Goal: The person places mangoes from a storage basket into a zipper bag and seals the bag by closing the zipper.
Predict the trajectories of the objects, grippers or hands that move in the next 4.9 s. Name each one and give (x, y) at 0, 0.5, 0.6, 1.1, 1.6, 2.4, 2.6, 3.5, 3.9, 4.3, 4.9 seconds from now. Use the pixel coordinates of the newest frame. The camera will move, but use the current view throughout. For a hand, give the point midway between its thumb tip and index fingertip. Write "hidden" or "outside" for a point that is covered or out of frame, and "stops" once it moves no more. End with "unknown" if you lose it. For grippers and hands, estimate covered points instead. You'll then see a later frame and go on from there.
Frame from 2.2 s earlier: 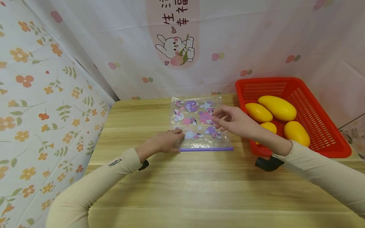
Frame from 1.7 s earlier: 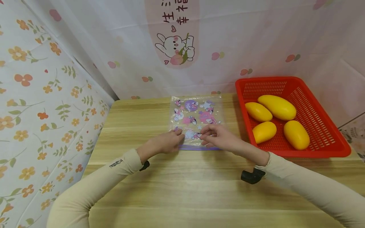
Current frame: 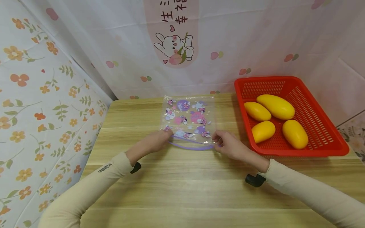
left hand: (170, 140) (169, 139) (169, 139) (170, 139) (172, 140) (173, 138) (173, 132) (174, 121) (170, 135) (171, 139) (170, 138)
right hand: (216, 145) (219, 144) (218, 145) (212, 144) (212, 144) (212, 146) (212, 147) (210, 153) (211, 147) (212, 146) (210, 151)

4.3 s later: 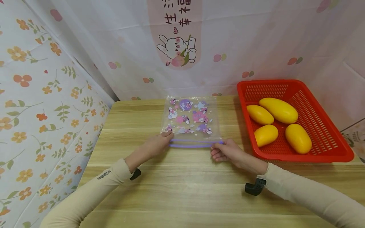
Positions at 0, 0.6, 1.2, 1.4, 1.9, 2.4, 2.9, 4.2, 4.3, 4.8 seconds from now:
right hand: (214, 149) (212, 154) (212, 142) (215, 134) (225, 128) (235, 119) (251, 112) (265, 127) (266, 128) (268, 135)

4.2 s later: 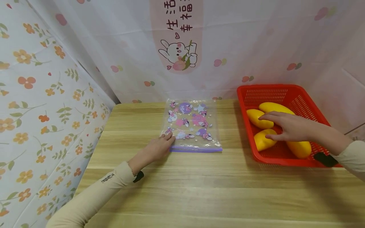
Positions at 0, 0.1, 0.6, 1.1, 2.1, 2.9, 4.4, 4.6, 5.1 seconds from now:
yellow mango: (265, 139) (265, 139) (265, 139) (265, 139) (265, 139) (267, 137) (275, 121) (274, 119) (267, 114)
right hand: (265, 131) (265, 132) (268, 139) (267, 142) (263, 144) (268, 141) (279, 124) (278, 122) (271, 116)

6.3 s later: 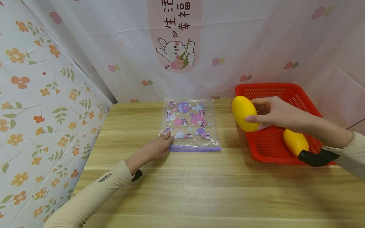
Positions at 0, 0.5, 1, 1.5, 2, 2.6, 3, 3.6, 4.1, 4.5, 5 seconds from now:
yellow mango: (246, 113) (240, 119) (231, 129) (222, 135) (214, 141) (202, 150) (202, 152) (204, 155) (204, 158) (202, 160) (200, 159)
right hand: (248, 113) (242, 119) (231, 129) (221, 135) (213, 142) (201, 151) (201, 152) (203, 155) (203, 157) (202, 158) (199, 157)

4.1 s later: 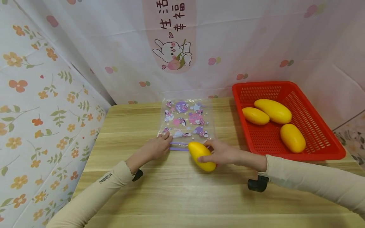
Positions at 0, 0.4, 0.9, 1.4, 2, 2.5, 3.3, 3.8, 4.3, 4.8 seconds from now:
yellow mango: (202, 156) (200, 159) (198, 158) (195, 157) (192, 157) (190, 157) (188, 156) (185, 156) (182, 155) (181, 154)
right hand: (201, 156) (200, 157) (197, 156) (194, 154) (192, 156) (190, 156) (187, 155) (185, 154) (182, 154) (181, 153)

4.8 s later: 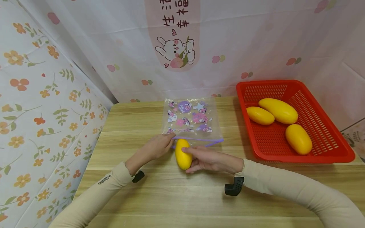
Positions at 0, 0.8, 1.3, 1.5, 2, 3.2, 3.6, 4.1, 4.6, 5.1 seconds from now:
yellow mango: (184, 154) (179, 150) (179, 150) (179, 149) (179, 148) (181, 141) (182, 139) (183, 136) stops
right hand: (184, 154) (186, 152) (185, 152) (184, 152) (181, 154) (184, 148) (184, 147) (184, 144) stops

